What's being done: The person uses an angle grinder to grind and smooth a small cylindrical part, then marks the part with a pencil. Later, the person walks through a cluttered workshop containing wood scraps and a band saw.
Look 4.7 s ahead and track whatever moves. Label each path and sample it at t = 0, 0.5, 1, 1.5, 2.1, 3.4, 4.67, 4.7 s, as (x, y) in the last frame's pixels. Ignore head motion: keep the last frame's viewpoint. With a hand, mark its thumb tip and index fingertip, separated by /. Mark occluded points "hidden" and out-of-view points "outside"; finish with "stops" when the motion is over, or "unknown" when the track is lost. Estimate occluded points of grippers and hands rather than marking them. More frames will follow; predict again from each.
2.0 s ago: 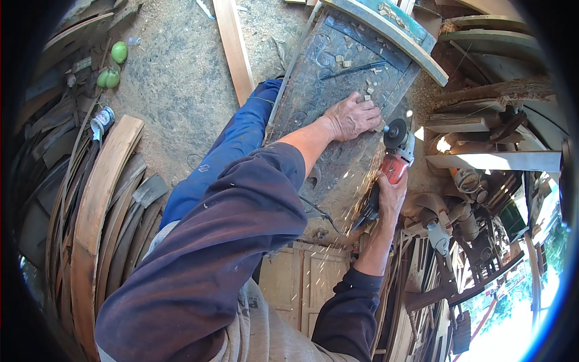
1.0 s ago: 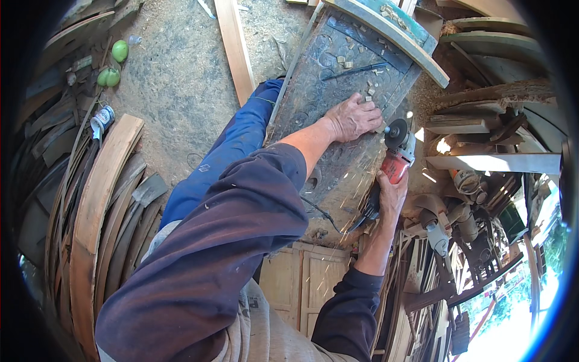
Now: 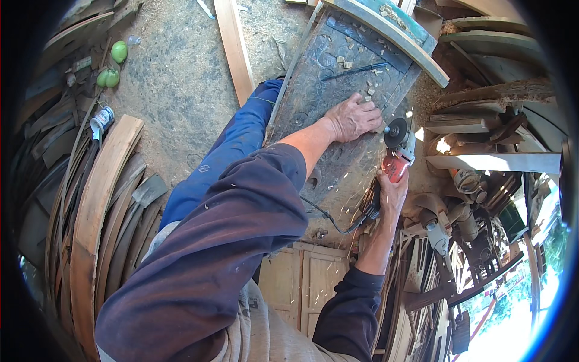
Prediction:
red and black angle grinder: (394, 167) (401, 173) (390, 210) (384, 206) (385, 204) (406, 169) stops
left hand: (368, 128)/(377, 120) (366, 127)/(376, 120) (367, 126)/(374, 115) (366, 122)/(363, 112) (371, 116)/(374, 108) (370, 125)/(373, 112) stops
right hand: (381, 170)/(397, 164) (386, 177)/(402, 168) (381, 212)/(392, 204) (376, 208)/(382, 200) (377, 206)/(385, 198) (397, 174)/(406, 165) stops

